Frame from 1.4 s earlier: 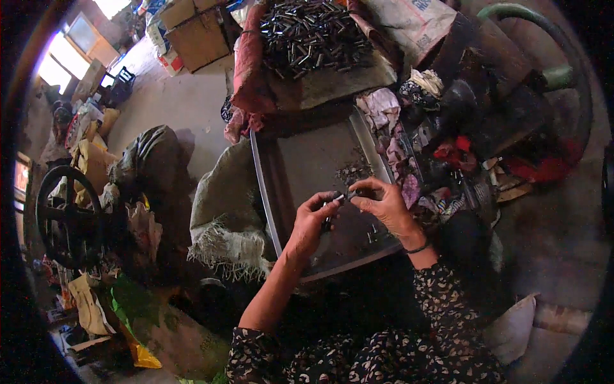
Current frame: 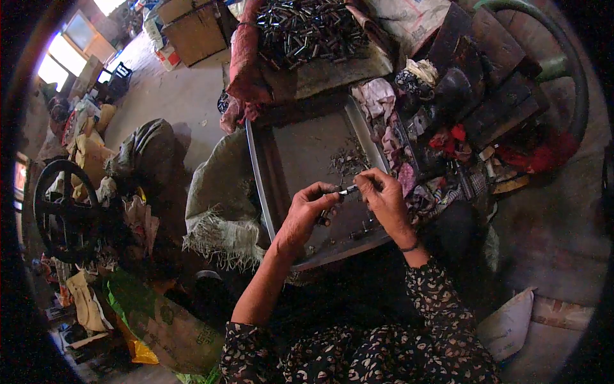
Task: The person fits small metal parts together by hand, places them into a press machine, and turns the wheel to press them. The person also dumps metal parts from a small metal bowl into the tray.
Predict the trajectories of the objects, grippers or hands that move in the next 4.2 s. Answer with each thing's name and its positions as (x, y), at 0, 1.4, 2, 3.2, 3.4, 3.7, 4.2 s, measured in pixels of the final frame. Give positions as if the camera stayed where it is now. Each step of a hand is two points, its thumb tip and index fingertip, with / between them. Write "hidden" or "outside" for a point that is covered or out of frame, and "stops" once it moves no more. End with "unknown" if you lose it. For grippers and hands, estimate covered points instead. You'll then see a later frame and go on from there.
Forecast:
green press handwheel with red cloth wrap: (528, 82) (528, 82) (528, 83) (540, 87) stops
handful of small metal parts: (325, 216) (353, 206) hidden hidden hidden (339, 181) hidden
small shiny metal tube: (346, 191) (378, 184) (404, 129) hidden hidden hidden hidden
left hand: (336, 194)/(337, 195) (369, 191)/(368, 192) (402, 132)/(401, 139) (415, 126)/(407, 124) (390, 124)/(389, 123) (340, 164)/(348, 162) (344, 230)/(350, 222)
right hand: (357, 179)/(359, 180) (484, 172)/(489, 162) (556, 126)/(568, 132) unknown

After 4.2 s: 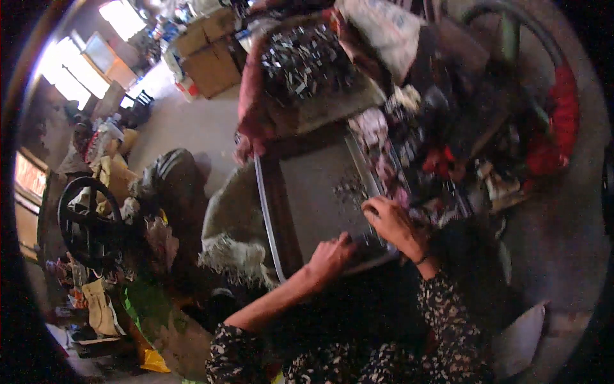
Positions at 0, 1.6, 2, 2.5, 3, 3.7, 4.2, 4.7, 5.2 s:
handful of small metal parts: hidden (323, 230) (321, 229) (320, 228) (318, 227) (315, 229) (322, 231) (332, 231) (364, 213)
small shiny metal tube: hidden (340, 206) (338, 211) (348, 193) (333, 206) (332, 208) (334, 212) (344, 213) (388, 197)
left hand: (347, 252)/(352, 245) (333, 217)/(334, 214) (333, 221)/(331, 213) (322, 219)/(319, 214) (325, 211)/(327, 208) (324, 212)/(328, 215) (331, 217)/(333, 214) (343, 215)/(344, 217) (381, 201)/(378, 200)
right hand: (367, 210)/(367, 205) (348, 202)/(340, 196) (342, 206)/(338, 199) (355, 189)/(351, 185) (342, 200)/(338, 201) (340, 201)/(337, 203) (341, 203)/(339, 206) (354, 204)/(354, 203) (549, 167)/(563, 161)

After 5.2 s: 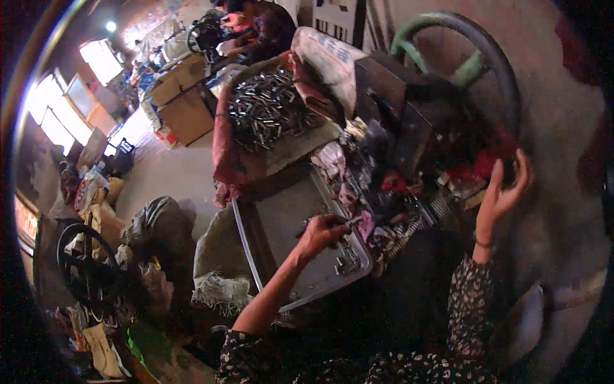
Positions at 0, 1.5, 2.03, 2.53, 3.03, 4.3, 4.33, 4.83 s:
green press handwheel with red cloth wrap: (456, 91) (461, 91) (445, 110) stops
handful of small metal parts: (334, 240) hidden (308, 206) (279, 242) hidden (300, 251) stops
small shiny metal tube: hidden hidden hidden hidden (332, 208) (312, 229) (311, 229) (307, 233)
left hand: (346, 227)/(345, 226) (367, 175)/(367, 181) (300, 189)/(309, 189) (270, 229)/(274, 222) (336, 267)/(342, 262) (301, 234)/(304, 230) stops
right hand: (502, 160)/(516, 149) (502, 124)/(526, 122) (392, 182)/(388, 171) (309, 230)/(305, 227) (330, 211)/(330, 205) (322, 226)/(315, 223) (322, 226)/(315, 223) (323, 218)/(318, 213)

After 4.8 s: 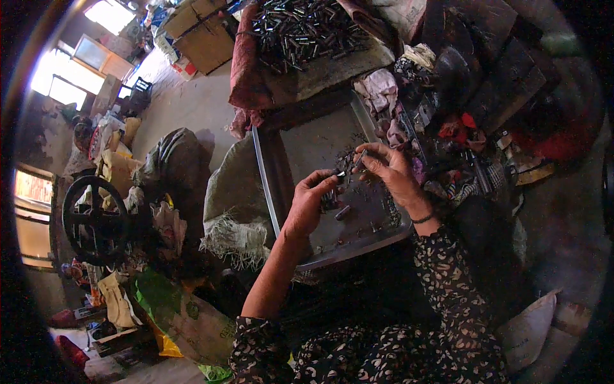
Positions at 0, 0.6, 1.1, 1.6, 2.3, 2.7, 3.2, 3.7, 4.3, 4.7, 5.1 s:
handful of small metal parts: (329, 199) (331, 200) (329, 207) (344, 204) (392, 189) hidden hidden hidden hidden hidden (315, 180)
small shiny metal tube: (341, 175) (347, 177) (344, 183) (354, 182) (407, 165) (419, 169) (418, 146) (408, 116) hidden hidden hidden
left hand: (335, 177)/(338, 176) (336, 177)/(340, 178) (339, 186)/(343, 184) (347, 185)/(349, 190) (405, 167)/(406, 165) (411, 172)/(409, 173) (415, 148)/(416, 152) (404, 115)/(405, 124) (419, 117)/(416, 123) (407, 104)/(406, 110) (312, 161)/(320, 157)
right hand: (364, 159)/(357, 151) (354, 169)/(353, 169) (353, 171)/(350, 174) (362, 168)/(358, 165) (429, 148)/(426, 153) (434, 163)/(435, 155) (584, 138)/(599, 145) (576, 102)/(591, 109) (575, 95)/(591, 98) unknown

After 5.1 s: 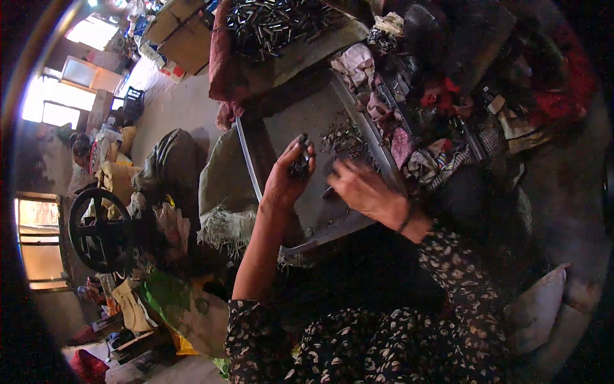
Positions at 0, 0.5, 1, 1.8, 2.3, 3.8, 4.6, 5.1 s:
handful of small metal parts: (300, 161) (313, 173) (325, 185) (327, 194) (329, 190) (325, 193) (322, 195) (337, 184)
small shiny metal tube: (328, 193) (356, 155) (331, 166) (302, 86) (341, 167) (334, 166) (335, 168) (347, 161)
left hand: (295, 144)/(303, 138) (354, 200)/(363, 195) (319, 168)/(330, 167) (321, 175)/(333, 173) (333, 173)/(337, 171) (328, 172)/(333, 172) (327, 170)/(334, 179) (335, 160)/(347, 167)
right hand: (342, 185)/(338, 181) (362, 157)/(360, 146) (335, 171)/(330, 162) (306, 91)/(309, 82) (345, 159)/(346, 158) (341, 158)/(342, 155) (338, 162)/(341, 158) (384, 134)/(383, 135)

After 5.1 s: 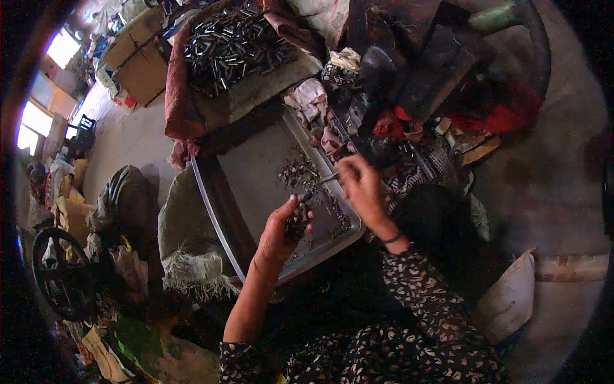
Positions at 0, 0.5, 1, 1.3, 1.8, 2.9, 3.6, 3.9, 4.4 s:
green press handwheel with red cloth wrap: (475, 34) (475, 34) (475, 34) (475, 34) (475, 34) (462, 67) (461, 92) (465, 114) (465, 114)
handful of small metal parts: (297, 221) (329, 211) (337, 204) (317, 206) (287, 208) hidden hidden hidden (269, 227)
small shiny metal tube: (305, 197) (338, 188) (347, 177) (337, 185) (298, 183) (319, 129) hidden hidden hidden
left hand: (293, 197)/(305, 202) (327, 187)/(338, 187) (345, 178)/(348, 178) (335, 191)/(335, 188) (294, 187)/(297, 187) (315, 134)/(313, 132) (321, 128)/(321, 130) (291, 130)/(296, 124) (265, 221)/(267, 213)
right hand: (340, 168)/(339, 169) (378, 146)/(382, 144) (354, 164)/(351, 163) (342, 172)/(338, 169) (460, 146)/(482, 132) (500, 56)/(506, 55) (488, 92)/(503, 91) (535, 137)/(546, 134) (445, 252)/(454, 248)

